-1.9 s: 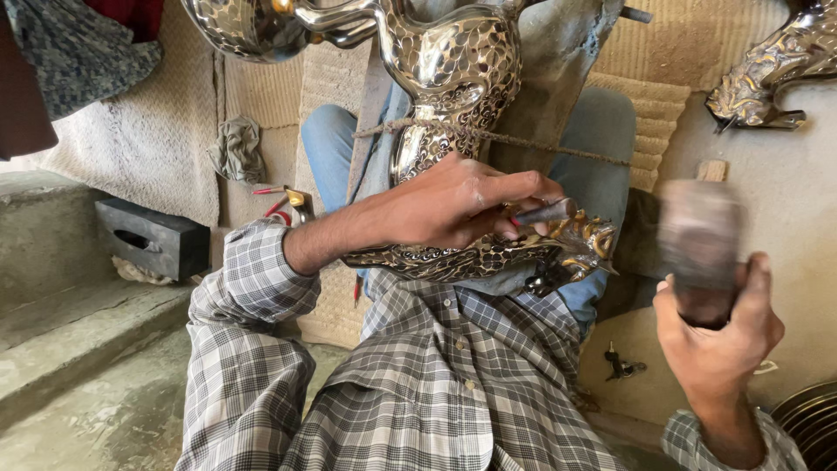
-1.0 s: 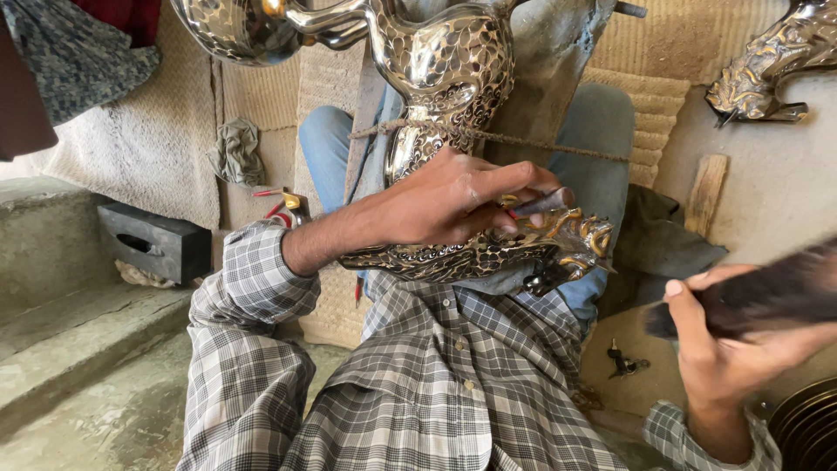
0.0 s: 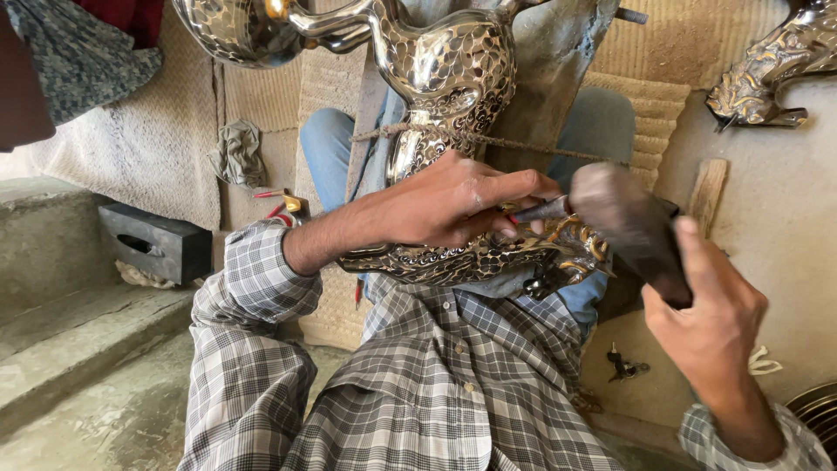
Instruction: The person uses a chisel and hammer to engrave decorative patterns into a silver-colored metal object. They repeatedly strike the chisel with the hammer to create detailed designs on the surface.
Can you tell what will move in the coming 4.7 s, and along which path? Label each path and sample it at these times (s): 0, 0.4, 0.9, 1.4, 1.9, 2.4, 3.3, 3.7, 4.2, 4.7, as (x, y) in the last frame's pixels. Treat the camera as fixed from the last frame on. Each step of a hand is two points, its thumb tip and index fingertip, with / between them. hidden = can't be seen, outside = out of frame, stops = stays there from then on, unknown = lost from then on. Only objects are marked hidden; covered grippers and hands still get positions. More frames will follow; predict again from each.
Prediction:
small metal chisel with red band: (538, 212) (538, 214) (538, 218) (540, 204) (541, 188) (546, 192) (545, 196) (540, 198) (542, 178) (542, 189)
dark wooden mallet: (633, 230) (644, 229) (645, 238) (636, 218) (655, 212) (663, 207) (641, 208) (631, 210) (775, 224) (636, 197)
left hand: (507, 222)/(552, 186) (505, 217)/(554, 188) (503, 222)/(555, 192) (524, 224)/(555, 188) (524, 211)/(543, 168) (521, 214)/(550, 172) (523, 220)/(554, 174) (520, 220)/(554, 176) (524, 209)/(546, 158) (524, 216)/(551, 168)
right hand: (655, 279)/(689, 223) (658, 278)/(702, 221) (661, 280)/(697, 230) (661, 280)/(685, 221) (679, 259)/(705, 200) (652, 269)/(692, 206) (657, 261)/(692, 193) (665, 256)/(680, 189) (692, 248)/(789, 196) (664, 257)/(682, 180)

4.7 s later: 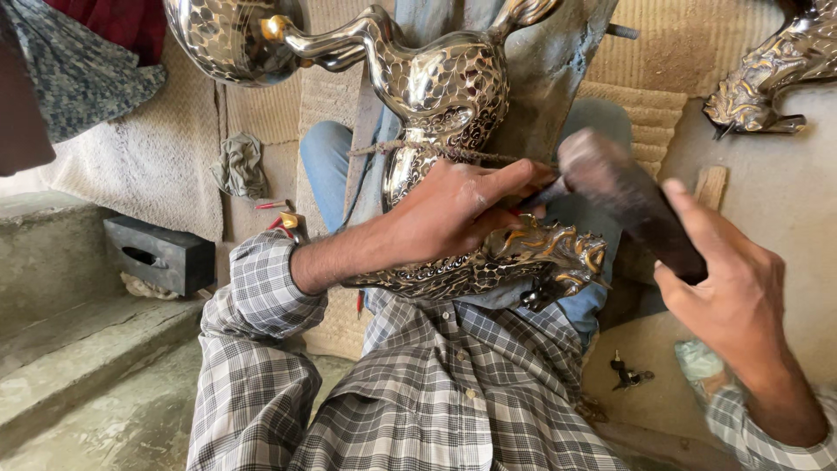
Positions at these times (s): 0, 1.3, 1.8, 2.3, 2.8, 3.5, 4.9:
small metal chisel with red band: (540, 196) (296, 153) (402, 212) (529, 220) (544, 224) (544, 225) (541, 233)
dark wooden mallet: (633, 203) (704, 166) (709, 307) (707, 288) (721, 269) (649, 235) (632, 236)
left hand: (523, 222)/(548, 175) (312, 153)/(293, 135) (409, 213)/(406, 204) (516, 240)/(546, 191) (521, 244)/(559, 200) (522, 248)/(562, 208) (514, 239)/(557, 213)
right hand: (662, 262)/(678, 186) (629, 198)/(720, 144) (605, 278)/(688, 264) (598, 304)/(657, 277) (616, 299)/(664, 298) (639, 284)/(683, 235) (653, 283)/(684, 244)

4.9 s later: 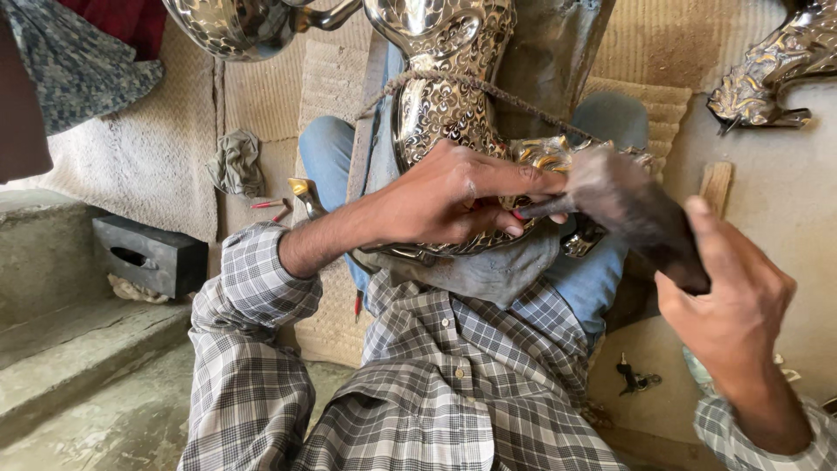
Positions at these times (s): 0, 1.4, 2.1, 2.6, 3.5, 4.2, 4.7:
small metal chisel with red band: (544, 208) (492, 166) (509, 196) (508, 195) (509, 205) (515, 207) (517, 203)
dark wooden mallet: (638, 216) (682, 229) (661, 212) (641, 181) (608, 200) (666, 198) (768, 243)
left hand: (515, 216)/(560, 184) (491, 185)/(507, 146) (497, 225)/(515, 175) (495, 223)/(512, 175) (497, 230)/(519, 186) (485, 226)/(521, 183) (502, 225)/(523, 183)
right hand: (661, 266)/(694, 220) (630, 263)/(688, 226) (630, 264)/(691, 220) (656, 259)/(684, 178) (662, 258)/(699, 168) (668, 257)/(701, 183) (683, 253)/(754, 222)

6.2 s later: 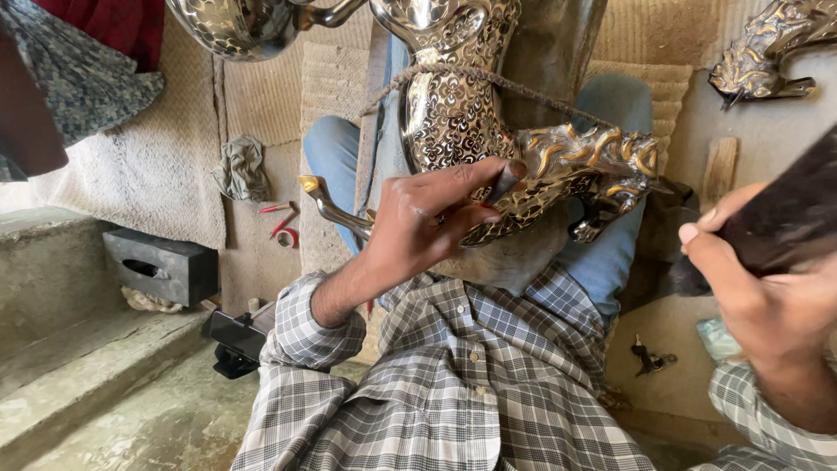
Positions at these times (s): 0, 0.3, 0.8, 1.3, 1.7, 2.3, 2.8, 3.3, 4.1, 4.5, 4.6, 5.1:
small metal chisel with red band: (504, 183) (506, 184) (505, 188) (512, 192) (509, 194) (507, 195) (518, 196) (506, 197) (515, 207) (512, 208) (521, 208) (519, 216)
dark wooden mallet: (778, 220) (681, 140) (611, 179) (684, 145) (688, 143) (778, 182) (686, 170) (663, 201) (609, 203) (601, 206) (698, 183) (617, 215)
left hand: (493, 212)/(506, 161) (495, 216)/(505, 164) (493, 215)/(509, 167) (495, 217)/(515, 174) (493, 220)/(512, 172) (490, 212)/(511, 172) (489, 216)/(515, 179) (498, 215)/(509, 180) (496, 223)/(518, 187) (494, 227)/(520, 187) (495, 227)/(522, 192) (499, 232)/(527, 196)
right hand: (682, 227)/(721, 209) (660, 237)/(684, 149) (665, 242)/(674, 154) (662, 239)/(692, 141) (667, 236)/(692, 143) (686, 218)/(713, 187) (659, 238)/(686, 179) (649, 250)/(699, 200) (644, 244)/(668, 190) (639, 246)/(665, 192) (634, 243)/(669, 196) (644, 246)/(665, 201)

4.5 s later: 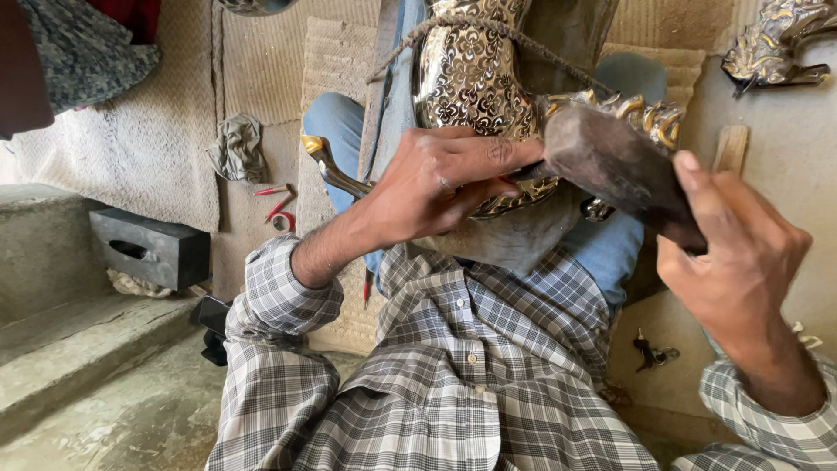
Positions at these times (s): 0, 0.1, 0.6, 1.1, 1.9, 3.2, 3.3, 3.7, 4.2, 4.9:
small metal chisel with red band: (528, 171) (539, 170) (537, 178) (517, 164) (546, 229) (545, 240) stops
dark wooden mallet: (624, 174) (736, 145) (639, 187) (655, 202) (723, 299) (676, 277) (680, 281) (673, 287) (697, 300) (653, 284)
left hand: (507, 195)/(540, 145) (508, 194)/(542, 149) (513, 198)/(548, 154) (509, 186)/(538, 144) (518, 231)/(580, 223) (508, 249)/(577, 237) (507, 249)/(573, 240) (506, 252)/(573, 246) (509, 255)/(576, 246) (508, 249)/(569, 236)
right hand: (663, 220)/(700, 153) (658, 216)/(704, 158) (667, 221)/(696, 168) (648, 250)/(702, 197) (628, 296)/(722, 301) (631, 284)/(703, 288) (630, 284)/(721, 281) (625, 281)/(702, 278) (644, 284)/(663, 284) (653, 293)/(687, 292)

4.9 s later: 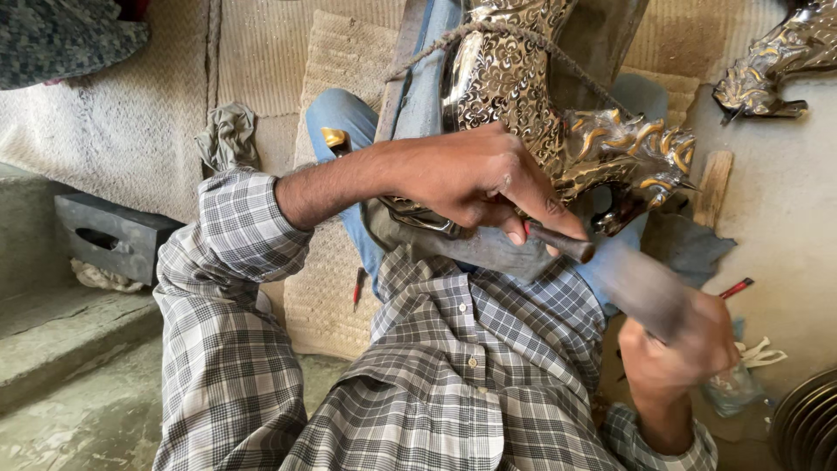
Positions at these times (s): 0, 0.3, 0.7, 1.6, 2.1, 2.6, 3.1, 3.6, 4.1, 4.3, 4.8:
small metal chisel with red band: (556, 239) (556, 243) (566, 204) (566, 188) (559, 211) (558, 212) (558, 215) (557, 219) (557, 220) (564, 204) (561, 209)
dark wooden mallet: (646, 290) (704, 300) (711, 345) (741, 384) (710, 276) (671, 243) (651, 240) (666, 239) (702, 253) (698, 232) (649, 234)
left hand: (520, 247)/(582, 237) (524, 248)/(587, 239) (534, 213)/(600, 192) (535, 210)/(594, 162) (501, 203)/(586, 192) (506, 206)/(586, 198) (531, 226)/(593, 206) (515, 219)/(587, 207) (524, 224)/(585, 208) (504, 197)/(586, 190) (521, 214)/(595, 194)
right hand: (646, 299)/(678, 300) (636, 285)/(675, 287) (614, 281)/(637, 289) (654, 313)/(689, 323) (627, 285)/(722, 277) (629, 282)/(695, 260) (625, 277)/(695, 253) (630, 272)/(703, 242) (636, 267)/(730, 237) (643, 267)/(726, 235) (632, 267)/(705, 233)

